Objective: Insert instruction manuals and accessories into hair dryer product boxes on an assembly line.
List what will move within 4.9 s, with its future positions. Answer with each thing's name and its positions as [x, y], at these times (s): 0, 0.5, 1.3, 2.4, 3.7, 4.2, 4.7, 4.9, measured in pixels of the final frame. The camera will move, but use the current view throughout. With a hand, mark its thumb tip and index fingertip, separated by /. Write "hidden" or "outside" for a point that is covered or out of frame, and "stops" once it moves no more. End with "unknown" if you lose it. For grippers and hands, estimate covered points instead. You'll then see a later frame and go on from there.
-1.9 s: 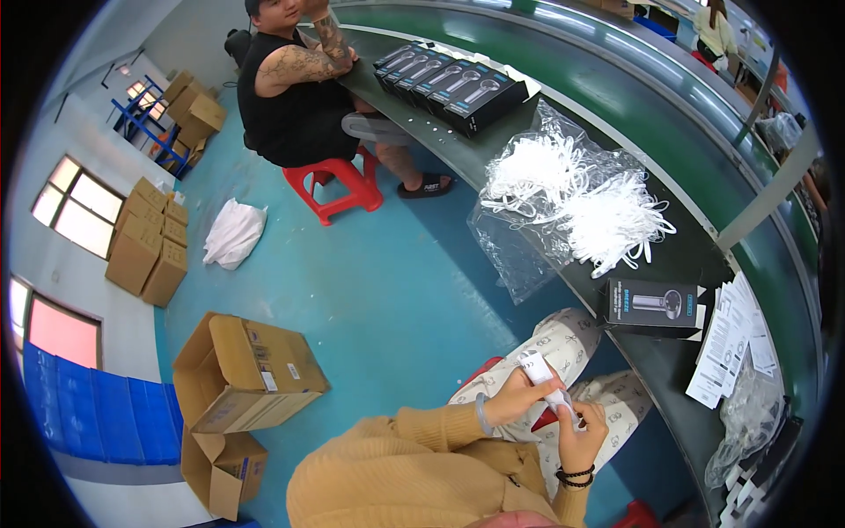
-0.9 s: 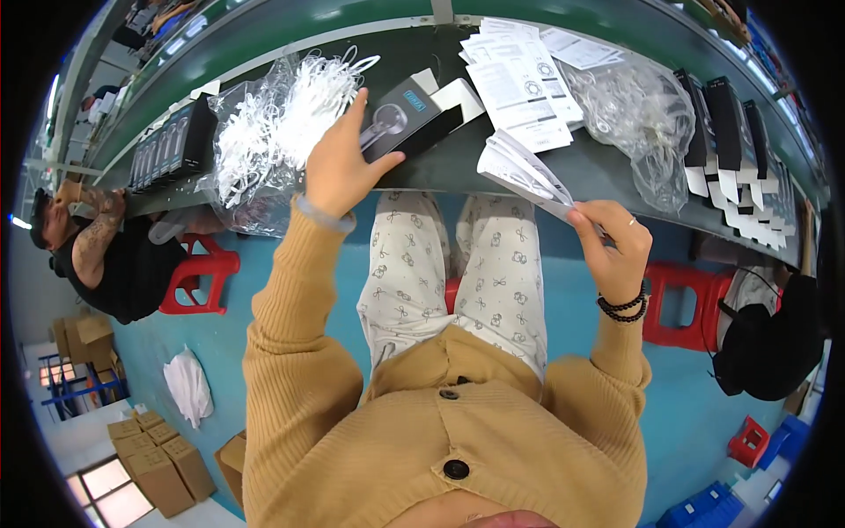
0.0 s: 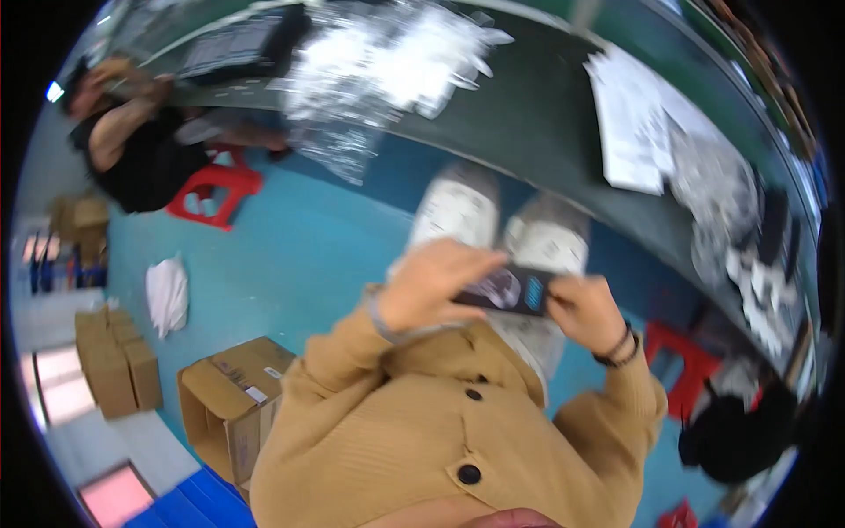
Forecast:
black product box: [504, 289] [527, 295] [534, 307] [563, 311] [770, 199] [775, 214] stops
black product box: [275, 42] [275, 42] [275, 42] [275, 42] [275, 42] [294, 32] outside [350, 72]
left hand: [483, 314]/[500, 257] [494, 319]/[520, 261] [506, 331]/[539, 270] [534, 333]/[564, 275] [338, 40]/[315, 26] [285, 56]/[261, 37] [268, 31]/[230, 15] [347, 126]/[299, 81]
right hand: [552, 301]/[554, 299] [566, 318]/[582, 278] [555, 338]/[561, 289] [584, 346]/[595, 301] [757, 232]/[762, 211] [764, 264]/[771, 255] [559, 132]/[556, 112] [467, 95]/[474, 91]

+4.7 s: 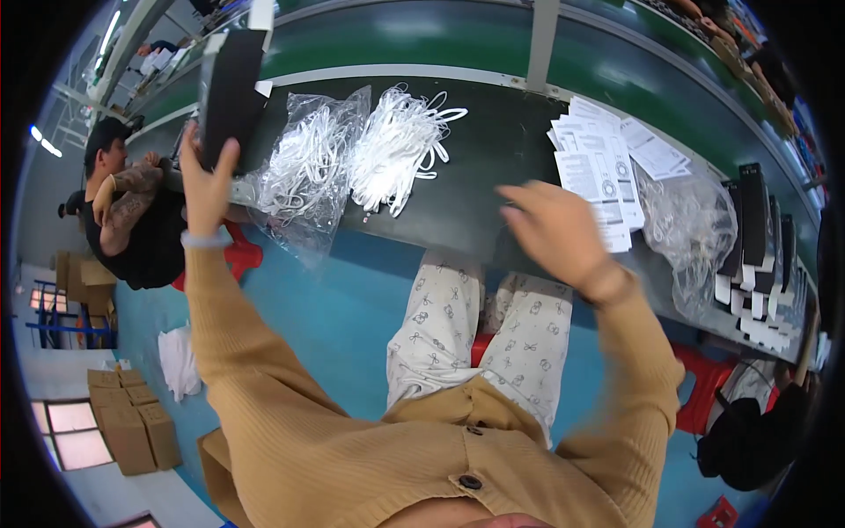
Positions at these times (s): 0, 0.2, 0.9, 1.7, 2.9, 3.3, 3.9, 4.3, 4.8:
black product box: [230, 99] [314, 190] [444, 128] [459, 181] stops
white instruction manual: [594, 198] [594, 198] [594, 198] [594, 198] [594, 198] [594, 198] [595, 205] [582, 195] [567, 229]
white wrist strap: hidden hidden [464, 175] [499, 334] [513, 295] [552, 309] [607, 329] [609, 340] [644, 336]
coiled white cable: hidden hidden hidden hidden [745, 217] [595, 315] [662, 325] [658, 337] [672, 352]
left hand: [237, 144]/[200, 126] [319, 245]/[271, 202] [445, 177]/[404, 145] [482, 277]/[498, 278] [523, 298]/[552, 310] [547, 298]/[571, 267] [585, 212]/[554, 164] [558, 182]/[532, 119] [540, 232]/[542, 192]
right hand: [516, 215]/[511, 194] [431, 180]/[437, 174] [574, 62]/[565, 55] [610, 294]/[608, 282] [746, 208]/[735, 221] [571, 306]/[572, 296] [649, 305]/[654, 322] [637, 323]/[652, 330] [658, 335]/[665, 338]

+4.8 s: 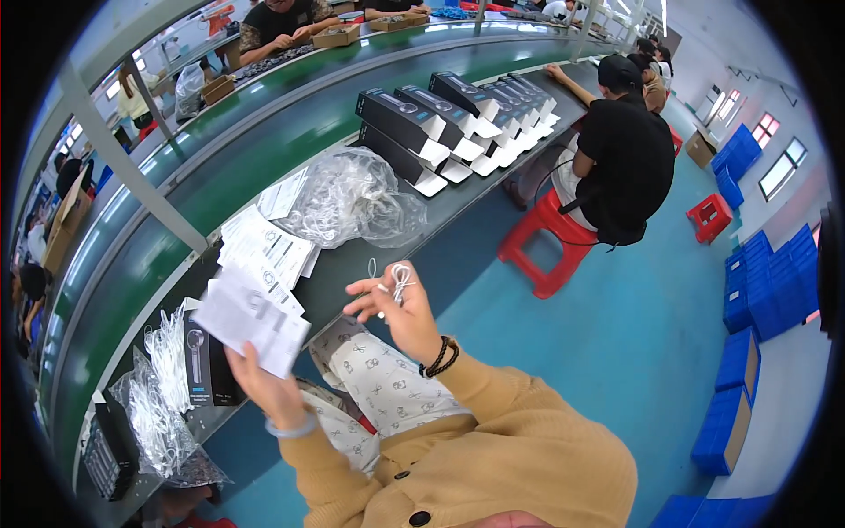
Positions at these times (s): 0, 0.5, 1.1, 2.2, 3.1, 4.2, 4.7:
black product box: [211, 359] [211, 359] [211, 359] [211, 359] [211, 359] [261, 413] [309, 435]
white instruction manual: [251, 321] [348, 359] [344, 379] [323, 378] [293, 396] [306, 331] [313, 392]
white wrist strap: [380, 298] [319, 355] [332, 357] hidden hidden hidden hidden
coiled white cable: [400, 280] [370, 307] [337, 337] [336, 350] hidden hidden hidden
left hand: [246, 339]/[232, 316] [325, 381]/[338, 353] [332, 389]/[332, 358] [320, 391]/[313, 354] [297, 397]/[283, 386] [279, 429]/[223, 400] [323, 455]/[273, 421]
right hand: [374, 289]/[381, 283] [334, 357]/[316, 332] [315, 347]/[300, 341] [327, 365]/[319, 347] [323, 395]/[321, 386] [326, 311]/[320, 308] [318, 411]/[310, 411]

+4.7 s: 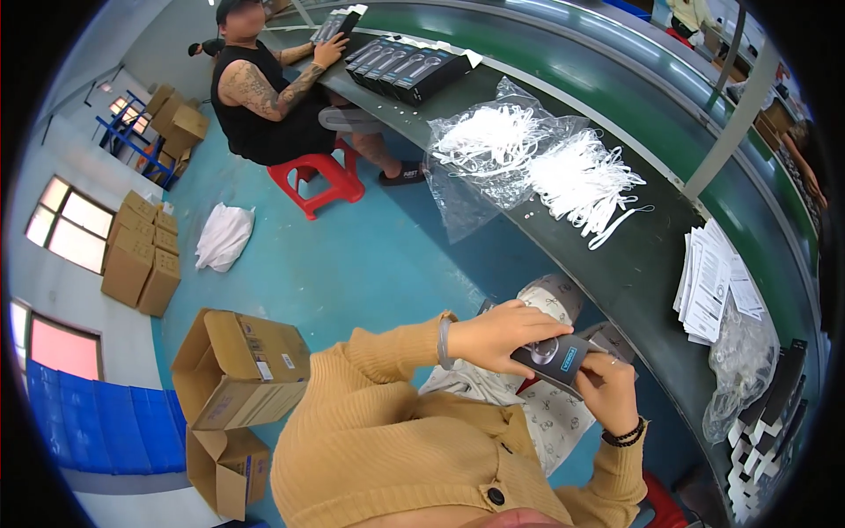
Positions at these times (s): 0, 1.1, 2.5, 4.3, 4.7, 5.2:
black product box: [548, 354] [551, 361] [580, 329] hidden hidden hidden
white instruction manual: hidden hidden hidden [599, 393] [565, 339] [578, 349]
left hand: [530, 374]/[572, 325] [525, 385]/[564, 329] [540, 355]/[556, 278] [578, 388]/[589, 370] [556, 306]/[595, 322] [558, 331]/[590, 304]
right hand: [580, 372]/[581, 362] [599, 381]/[610, 363] [619, 397]/[633, 392] unknown

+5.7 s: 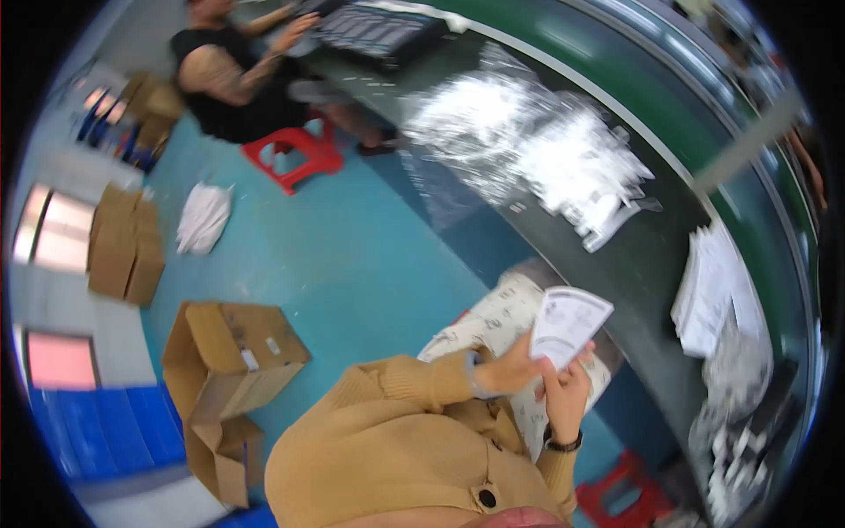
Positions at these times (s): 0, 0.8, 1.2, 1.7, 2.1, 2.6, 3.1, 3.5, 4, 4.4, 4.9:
white instruction manual: [568, 327] [526, 324] [530, 328] [546, 344] [545, 356] [562, 361] [523, 327] [528, 317] [537, 324] [535, 321] [599, 340]
white wrist strap: [604, 219] [604, 219] [604, 219] [604, 219] [604, 219] [604, 219] [600, 218] [612, 237] hidden hidden hidden
coiled white cable: hidden hidden hidden hidden [742, 372] [697, 387] [515, 330] [519, 322] hidden hidden hidden
left hand: [548, 357]/[579, 327] [502, 283]/[551, 302] [511, 287]/[560, 308] [530, 304]/[574, 321] [532, 316]/[570, 333] [545, 323]/[586, 338] [495, 294]/[540, 300] [498, 288]/[543, 289] [525, 310]/[559, 312] [522, 298]/[543, 303] [410, 63]/[397, 48]
right hand: [544, 362]/[545, 361] [746, 349]/[748, 348] [744, 341]/[749, 344] [757, 374]/[761, 368] [753, 347]/[751, 354] [701, 387]/[695, 398] [612, 228]/[610, 212] [636, 252]/[637, 251] [543, 350]/[544, 343] [540, 362]/[551, 353] [597, 383]/[599, 385]

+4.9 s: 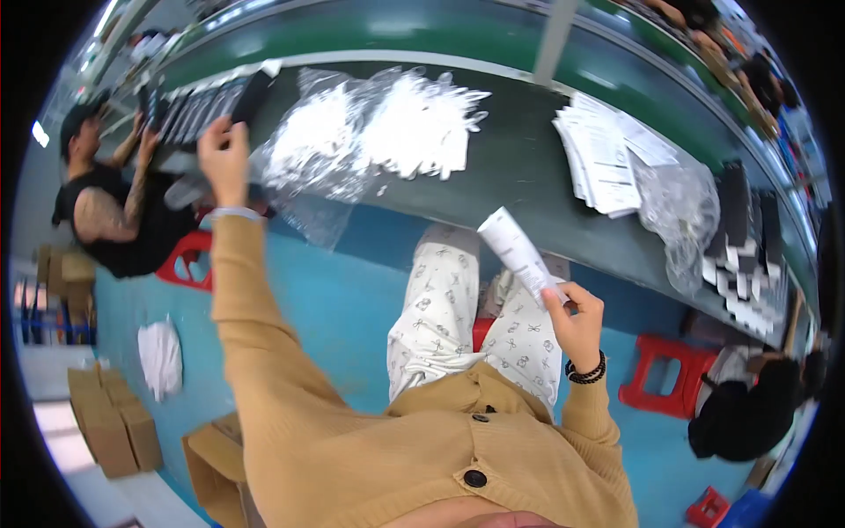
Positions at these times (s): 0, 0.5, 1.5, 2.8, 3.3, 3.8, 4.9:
black product box: [248, 100] [286, 138] [412, 263] [545, 314] [799, 283] hidden hidden
white instruction manual: [520, 255] [509, 274] [561, 270] hidden hidden hidden hidden
left hand: [248, 125]/[234, 118] [278, 93]/[248, 81] [393, 291]/[390, 235] [517, 330]/[545, 272] [483, 266]/[493, 215] [379, 270]/[360, 238] [507, 247]/[511, 235]
right hand: [543, 291]/[548, 292] [533, 308]/[533, 308] [613, 300]/[617, 291] [588, 349]/[611, 296] [793, 299]/[806, 300] [792, 266]/[797, 269] [594, 202]/[603, 201]

